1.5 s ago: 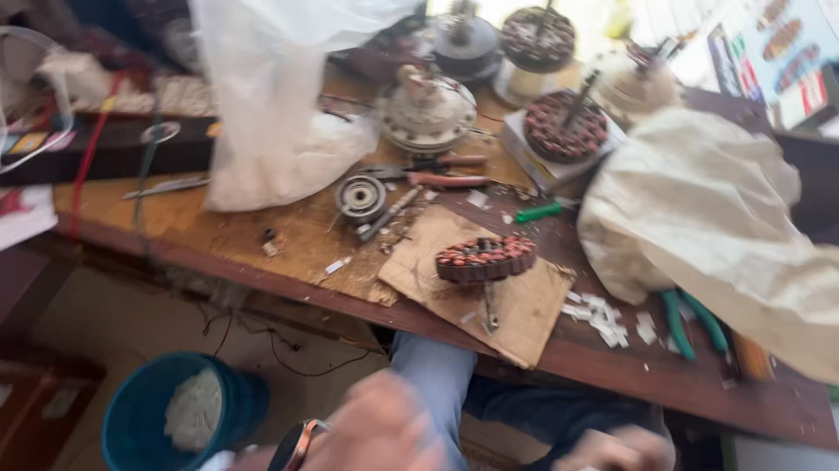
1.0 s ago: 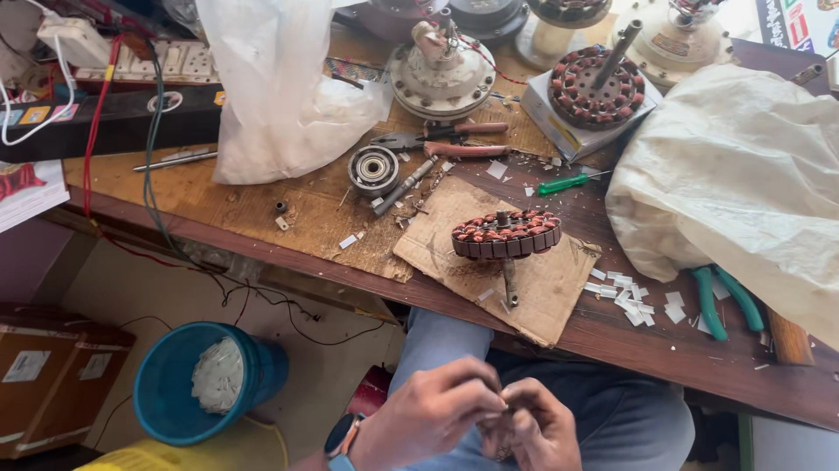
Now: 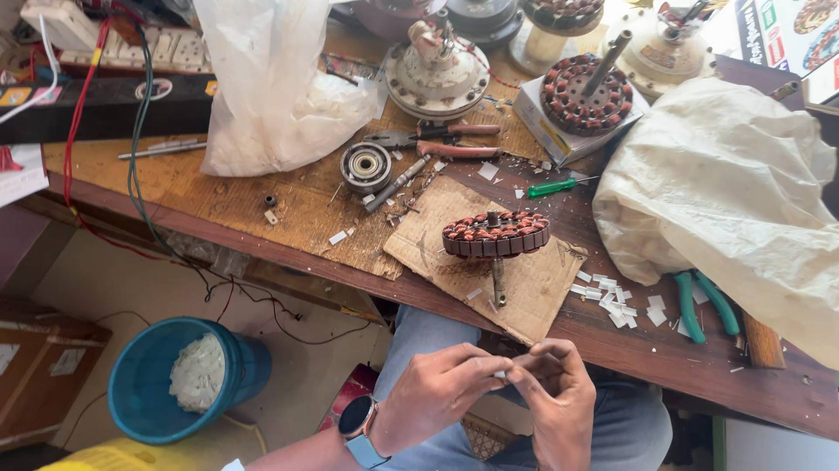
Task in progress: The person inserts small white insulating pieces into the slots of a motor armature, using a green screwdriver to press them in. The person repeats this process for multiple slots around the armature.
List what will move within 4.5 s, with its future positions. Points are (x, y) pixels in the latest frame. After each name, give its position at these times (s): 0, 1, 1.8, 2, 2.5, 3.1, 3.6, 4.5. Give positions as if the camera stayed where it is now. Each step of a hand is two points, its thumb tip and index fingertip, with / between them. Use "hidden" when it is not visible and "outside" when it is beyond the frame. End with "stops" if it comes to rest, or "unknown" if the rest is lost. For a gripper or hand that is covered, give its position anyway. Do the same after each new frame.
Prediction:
copper-wound motor armature: (496, 234) (516, 230) (520, 246) (525, 250) (536, 248) (533, 246) (526, 253) (553, 257)
small white insulating piece: (501, 374) (626, 342) (540, 279) (534, 282) (562, 252) (552, 249) (547, 263) (558, 265)
left hand: (497, 384)/(506, 361) (517, 268)/(540, 205) (527, 264)/(546, 218) (525, 266)/(544, 229) (541, 261)/(556, 223) (542, 264)/(554, 224) (543, 267)/(551, 227) (550, 275)/(545, 248)
right hand: (512, 368)/(532, 352) (641, 334)/(640, 338) (536, 277)/(545, 281) (537, 279)/(548, 281) (567, 254)/(576, 252) (562, 257)/(567, 244) (557, 267)/(567, 258) (566, 277)/(569, 264)

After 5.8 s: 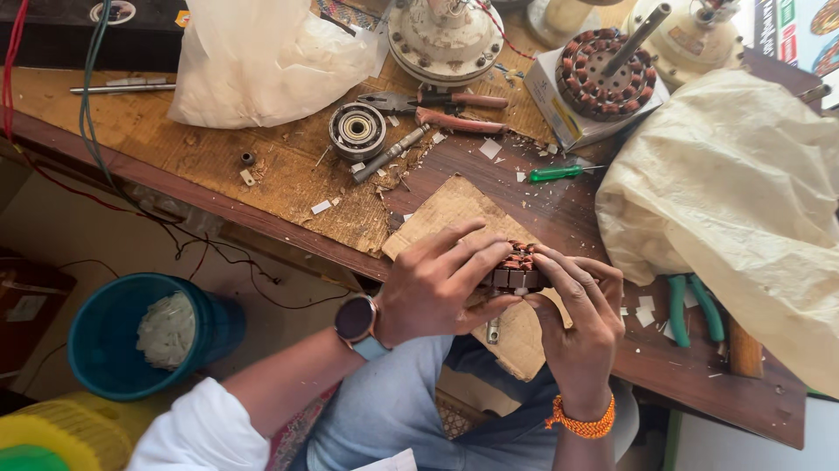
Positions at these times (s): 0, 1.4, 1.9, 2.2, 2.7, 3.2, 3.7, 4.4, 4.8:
copper-wound motor armature: (513, 268) (496, 275) (507, 274) (510, 261) (511, 257) (515, 262) (488, 269) (523, 243) (538, 236)
green screwdriver: (560, 173) (560, 173) (560, 173) (560, 173) (543, 172) (569, 169) (646, 287) (619, 329) (621, 280)
left hand: (514, 297)/(504, 243) (497, 306)/(504, 283) (493, 309)/(512, 240) (497, 281)/(531, 249) (496, 295)/(515, 247) (502, 306)/(521, 259) (469, 305)/(483, 267) (513, 278)/(531, 236) (525, 259)/(555, 218)
right hand: (521, 290)/(539, 254) (512, 309)/(531, 270) (528, 291)/(548, 255) (617, 245)/(601, 222) (556, 197)/(554, 163) (573, 173)/(576, 156) (629, 287)/(707, 273) (607, 331)/(630, 323) (603, 277)/(640, 278)

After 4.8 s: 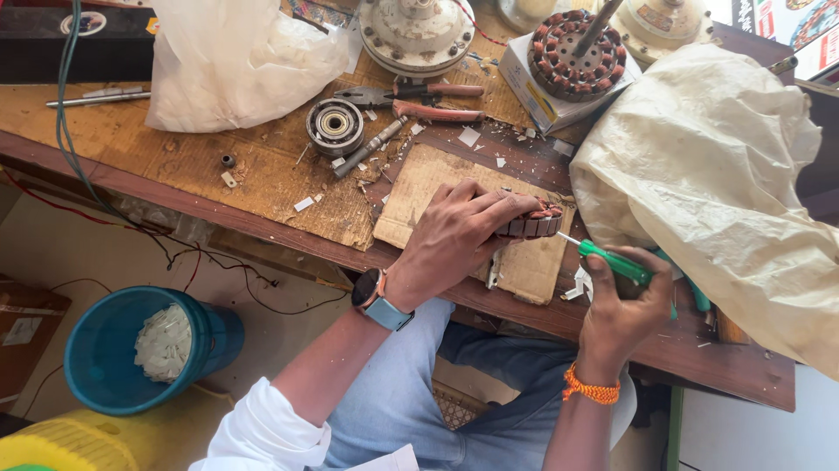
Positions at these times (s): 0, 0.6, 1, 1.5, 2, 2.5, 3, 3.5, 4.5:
copper-wound motor armature: (520, 220) (530, 209) (534, 210) (523, 205) (522, 197) (504, 197) (507, 204) (501, 202) (485, 195)
green screwdriver: (606, 258) (644, 271) (619, 263) (666, 309) (594, 203) (572, 210) stops
left hand: (510, 244)/(535, 200) (526, 228)/(563, 190) (531, 228)/(564, 195) (514, 232)/(547, 197) (504, 217)/(542, 151) (503, 226)/(530, 157) (498, 225)/(533, 181) (497, 224)/(526, 190) (489, 231)/(478, 126)
right hand: (589, 257)/(625, 255) (623, 268)/(699, 263) (591, 262)/(670, 239) (644, 312)/(721, 278) (550, 214)/(584, 163) (514, 248)/(524, 221) (535, 249)/(523, 224) (540, 237)/(515, 225) (608, 259)/(627, 255)

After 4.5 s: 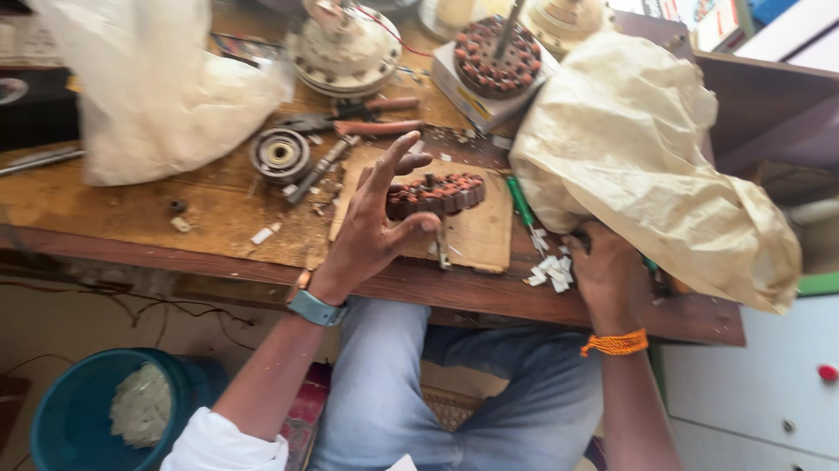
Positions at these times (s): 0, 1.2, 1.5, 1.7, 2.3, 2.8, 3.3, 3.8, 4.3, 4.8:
copper-wound motor armature: (437, 196) (437, 196) (437, 196) (437, 196) (437, 196) (443, 194) (456, 198) (465, 195) (471, 193) (457, 209)
small white insulating piece: hidden (498, 295) (513, 303) (512, 289) (499, 302) (472, 214) (473, 221) (474, 217) (471, 216) (461, 235)
left hand: (439, 229)/(411, 134) (489, 300)/(489, 294) (506, 307)/(504, 301) (502, 299)/(506, 278) (487, 307)/(494, 298) (446, 223)/(445, 174) (457, 226)/(458, 182) (467, 222)/(467, 179) (463, 221)/(471, 176) (456, 248)/(448, 192)
right hand: (562, 237)/(579, 231) (508, 302)/(508, 291) (516, 296)/(522, 296) (522, 293)/(529, 286) (508, 295)/(515, 288) (483, 214)/(485, 208) (483, 220)/(478, 221) (483, 222)/(480, 218) (475, 217)/(479, 211) (463, 247)/(470, 196)

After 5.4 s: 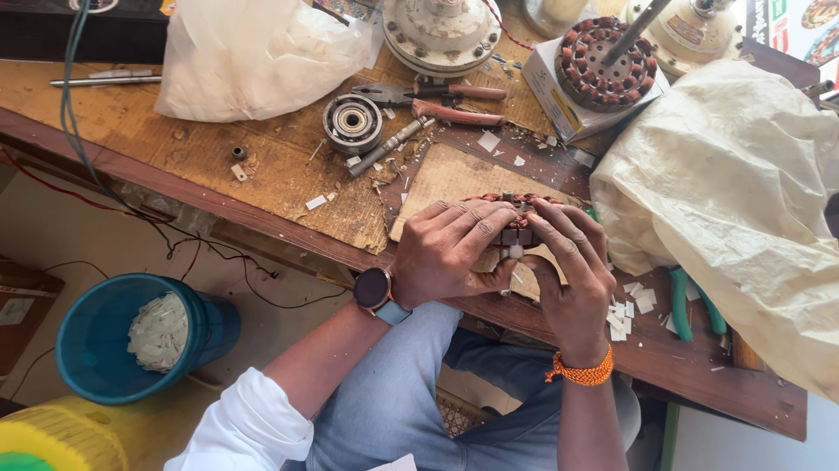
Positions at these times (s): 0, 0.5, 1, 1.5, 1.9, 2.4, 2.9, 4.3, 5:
copper-wound motor armature: (516, 222) (521, 221) (522, 221) (528, 218) (538, 217) (541, 223) (529, 244) (513, 231) (513, 231)
left hand: (514, 250)/(510, 207) (519, 247)/(513, 207) (525, 247)/(517, 208) (524, 242)/(517, 203) (529, 237)/(528, 204) (536, 257)/(557, 200) (537, 288)/(547, 239) (449, 253)/(414, 183) (525, 393)/(543, 375)
right hand: (516, 253)/(532, 214) (521, 249)/(536, 213) (527, 242)/(542, 215) (530, 241)/(543, 213) (553, 238)/(556, 205) (575, 245)/(577, 216) (592, 278)/(593, 265) (613, 327)/(627, 320) (531, 380)/(513, 390)

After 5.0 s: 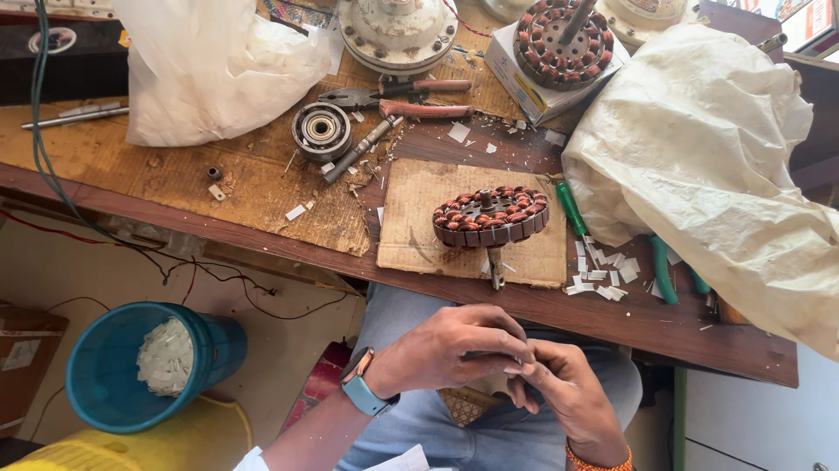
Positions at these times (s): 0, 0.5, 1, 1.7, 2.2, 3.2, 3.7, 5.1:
copper-wound motor armature: (490, 216) (490, 216) (490, 216) (490, 216) (490, 216) (527, 221) (528, 223) (542, 223)
small white insulating piece: (514, 369) (514, 344) (521, 347) (542, 356) (534, 339) (552, 242) (545, 242) (547, 251)
left hand: (517, 373)/(532, 354) (502, 345)/(502, 334) (516, 349)/(509, 341) (530, 363)/(536, 347) (520, 345)/(521, 333) (518, 240)/(568, 189) (513, 243)/(557, 209) (533, 251)/(550, 212)
right hand: (527, 361)/(511, 373) (520, 352)/(521, 334) (522, 342)/(525, 340) (555, 356)/(571, 349) (539, 335)/(550, 332) (556, 240)/(568, 239) (550, 244)/(556, 242) (552, 259)/(555, 250)

